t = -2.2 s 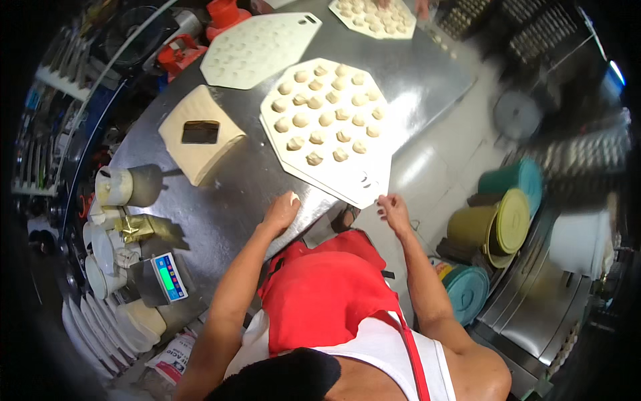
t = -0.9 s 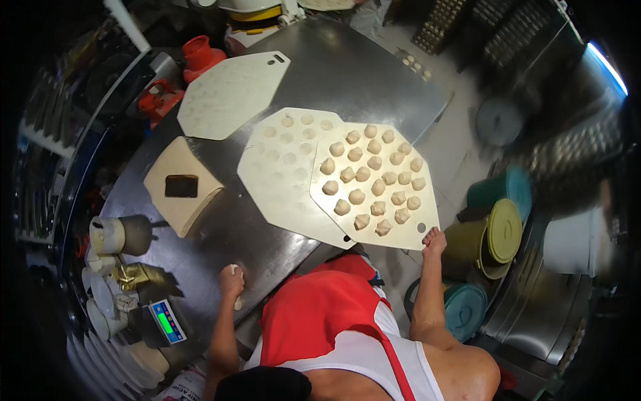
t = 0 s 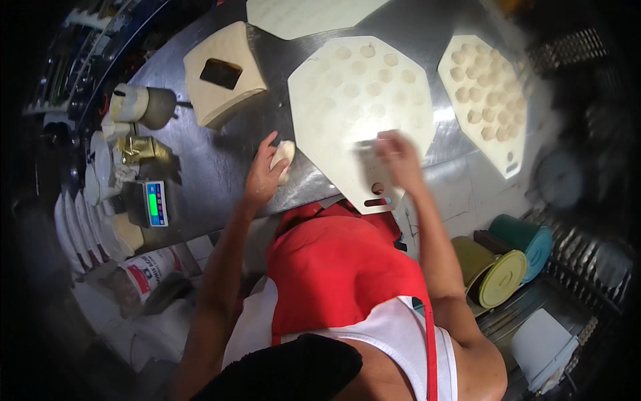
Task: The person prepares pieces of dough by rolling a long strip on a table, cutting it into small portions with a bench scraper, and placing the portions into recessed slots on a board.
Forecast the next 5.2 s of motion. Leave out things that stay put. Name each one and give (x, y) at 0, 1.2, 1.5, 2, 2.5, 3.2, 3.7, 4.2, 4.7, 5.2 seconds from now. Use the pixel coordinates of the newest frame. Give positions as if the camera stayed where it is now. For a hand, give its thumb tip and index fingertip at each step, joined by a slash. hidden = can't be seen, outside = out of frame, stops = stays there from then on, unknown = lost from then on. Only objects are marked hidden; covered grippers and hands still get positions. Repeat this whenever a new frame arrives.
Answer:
short length of dough: (283, 160) (296, 145) (290, 140) (297, 150) (306, 132) (308, 126) (310, 122) (316, 103) hidden hidden
small dough ball: hidden hidden hidden (287, 114) (347, 50) stops
small dough ball: hidden hidden hidden hidden hidden (313, 100) (376, 48) stops
small dough ball: hidden hidden hidden hidden hidden hidden hidden hidden (287, 121) (392, 57)
left hand: (286, 160)/(277, 135) (297, 143)/(294, 127) (290, 130)/(284, 115) (306, 130)/(302, 128) (304, 131)/(299, 115) (315, 128)/(313, 127) (307, 132)/(306, 111) (311, 117)/(314, 119) (298, 134)/(295, 130) (288, 193)/(291, 194)
right hand: (386, 144)/(385, 139) (325, 67)/(328, 59) (293, 109)/(295, 104) (281, 115)/(298, 118) (347, 53)/(349, 45) (295, 105)/(311, 106) (373, 52)/(373, 47) (317, 98)/(318, 90) (276, 120)/(289, 126) (395, 61)/(401, 57)

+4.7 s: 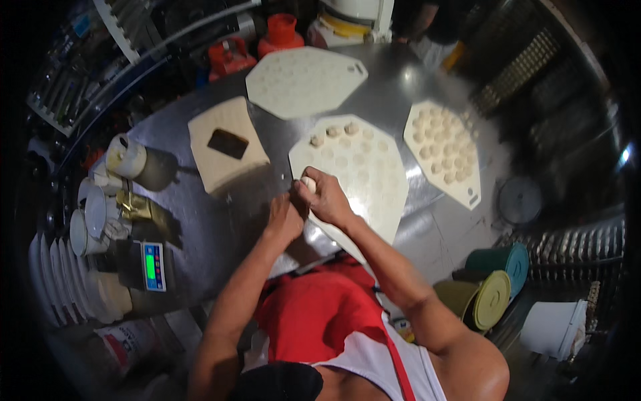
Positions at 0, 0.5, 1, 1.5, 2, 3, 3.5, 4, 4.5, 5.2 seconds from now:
white octagonal board with recessed slots: (351, 183) (351, 183) (344, 188) (338, 199) (323, 232) (317, 253) (348, 206) (352, 164) (356, 155) (356, 155)
white octagonal board with recessed slots: (302, 81) (302, 81) (297, 87) (290, 96) (347, 95) (375, 189) (334, 139) (294, 139) (286, 150) (286, 150)
metal bench scraper: (228, 143) (228, 143) (228, 143) (228, 143) (228, 143) (228, 143) (228, 143) (228, 143) (221, 145) (198, 118)
small dough ball: (307, 183) (364, 133) (371, 113) stops
left hand: (299, 201)/(294, 198) (287, 258)/(289, 259) (338, 270)/(342, 276) (327, 278)/(333, 282) (280, 313)/(287, 313) (288, 311)/(297, 308) (306, 262)/(294, 258) (305, 211)/(298, 202) (229, 209)/(224, 205) (203, 131)/(199, 128)
right hand: (292, 185)/(300, 191) (366, 134)/(369, 130) (358, 77)/(365, 74) (353, 91)/(358, 90) (403, 109)/(405, 104) (361, 254)/(356, 252) (397, 224)/(407, 215) (397, 173)/(403, 161) (244, 149)/(247, 138) (197, 129)/(193, 104)

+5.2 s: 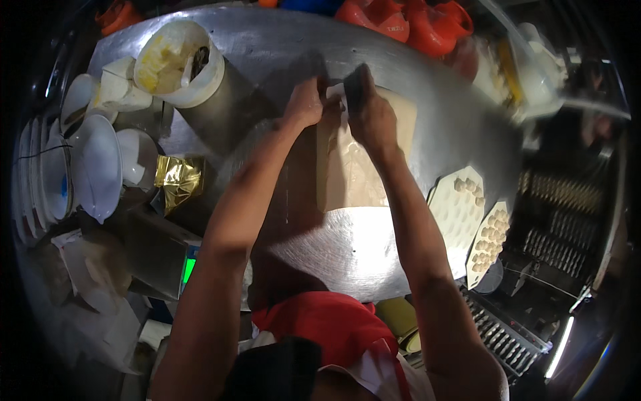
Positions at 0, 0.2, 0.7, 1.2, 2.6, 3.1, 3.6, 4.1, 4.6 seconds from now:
metal bench scraper: (356, 88) (348, 70) (332, 265) (387, 164) stops
long strip of dough: hidden (329, 156) (301, 157) (302, 181) (326, 270) (326, 284) (325, 263) (331, 290) (317, 286)
left hand: (340, 100)/(330, 84) (343, 103)/(329, 86) (262, 156)/(250, 139) (286, 173)/(283, 154) (322, 271)/(318, 254) (314, 288)/(308, 269) (311, 250)/(295, 226) (342, 293)/(346, 273) (362, 278)/(356, 273)
right hand: (349, 105)/(366, 67) (334, 95)/(354, 53) (347, 263)/(342, 238) (299, 177)/(301, 142) (338, 267)/(349, 247) (350, 291)/(361, 273) (363, 258)/(385, 237) (371, 285)/(375, 275) (388, 287)/(386, 279)

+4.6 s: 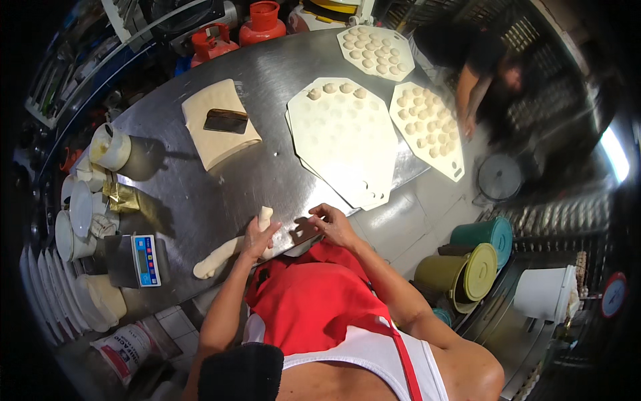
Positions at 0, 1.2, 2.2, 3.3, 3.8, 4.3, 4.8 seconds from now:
long strip of dough: (236, 246) (243, 241) (238, 246) (244, 243) (265, 195) (253, 209) (250, 210)
small dough ball: (347, 88) (345, 113) (341, 106) stops
small dough ball: (361, 93) hidden (357, 119) (355, 109) stops
small dough ball: hidden hidden hidden hidden hidden (297, 146) (304, 131)
left hand: (275, 221)/(272, 222) (266, 193)/(262, 196) (263, 195)/(257, 198) (258, 190)/(257, 192) (298, 171)/(295, 175) (299, 171)/(293, 173) (283, 181)/(275, 165)
right hand: (309, 216)/(309, 213) (336, 107)/(334, 105) (358, 120)/(356, 113) (326, 159)/(327, 159) (299, 161)/(295, 156) (291, 155)/(296, 155) (296, 140)/(297, 133)

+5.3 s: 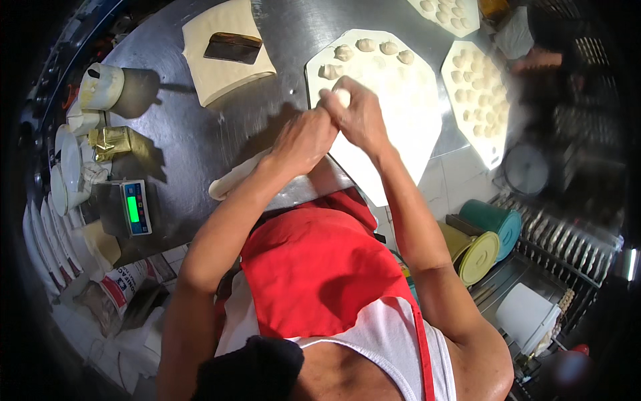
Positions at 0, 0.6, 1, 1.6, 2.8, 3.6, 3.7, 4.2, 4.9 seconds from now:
long strip of dough: (255, 163) (264, 156) (234, 179) (274, 150) (288, 148) (308, 137) (287, 152) (308, 134) (324, 125)
small dough ball: (340, 97) (346, 73) stops
small dough ball: hidden hidden (320, 113) (368, 60) (374, 62) stops
small dough ball: hidden hidden hidden hidden hidden (346, 106) (333, 127) (385, 86) (385, 86)
small dough ball: hidden hidden hidden hidden hidden hidden hidden (321, 116) (394, 80)
left hand: (325, 123)/(321, 126) (298, 129)/(292, 105) (315, 130)/(310, 134) (310, 117)/(305, 102) (306, 122)/(307, 107) (336, 122)/(330, 113) (335, 113)/(327, 108) (321, 123)/(318, 101) (343, 107)/(334, 93)
right hand: (321, 96)/(332, 95) (340, 81)/(346, 74) (308, 109)/(324, 108) (372, 66)/(373, 61) (365, 90)/(366, 84) (329, 108)/(333, 109) (339, 108)/(339, 109) (328, 118)/(332, 105) (383, 81)/(381, 77)

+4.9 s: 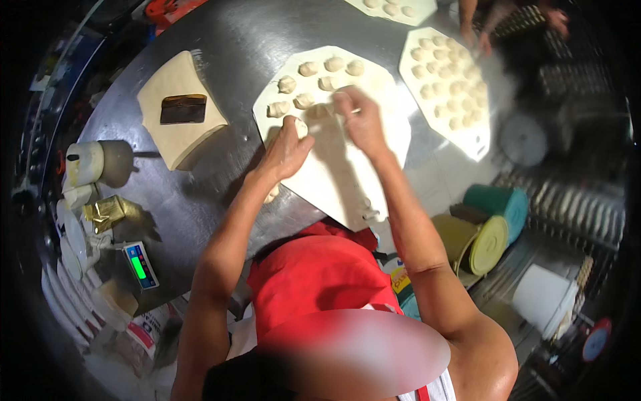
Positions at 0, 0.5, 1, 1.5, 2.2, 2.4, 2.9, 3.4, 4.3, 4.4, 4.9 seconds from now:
long strip of dough: (285, 160) (275, 162) (266, 173) (304, 145) (292, 186) (308, 171) (325, 169) (327, 143) (300, 174) (289, 176) (245, 184)
small dough ball: (343, 98) (353, 86) stops
small dough ball: hidden hidden (271, 179) (371, 87) (382, 85) stops
small dough ball: hidden hidden hidden hidden (317, 190) (377, 111) stops
small dough ball: hidden hidden hidden hidden hidden hidden hidden (389, 121) (397, 107) stops
small dough ball: hidden hidden hidden hidden hidden hidden hidden hidden (313, 164) (311, 154) (351, 123)
left hand: (299, 139)/(290, 125) (284, 155)/(279, 145) (303, 135)/(301, 127) (309, 149)/(300, 122) (321, 153)/(317, 144) (317, 150)/(314, 135) (333, 168)/(328, 169) (332, 150)/(323, 137) (298, 178)/(297, 174) (299, 182)/(295, 176) (243, 194)/(243, 175)
right hand: (328, 105)/(327, 100) (287, 137)/(288, 128) (280, 157)/(284, 147) (353, 98)/(358, 96) (314, 168)/(314, 162) (368, 115)/(367, 105) (333, 155)/(340, 149) (378, 124)/(375, 120) (286, 167)/(296, 149) (286, 163)/(300, 155) (348, 128)/(346, 123)

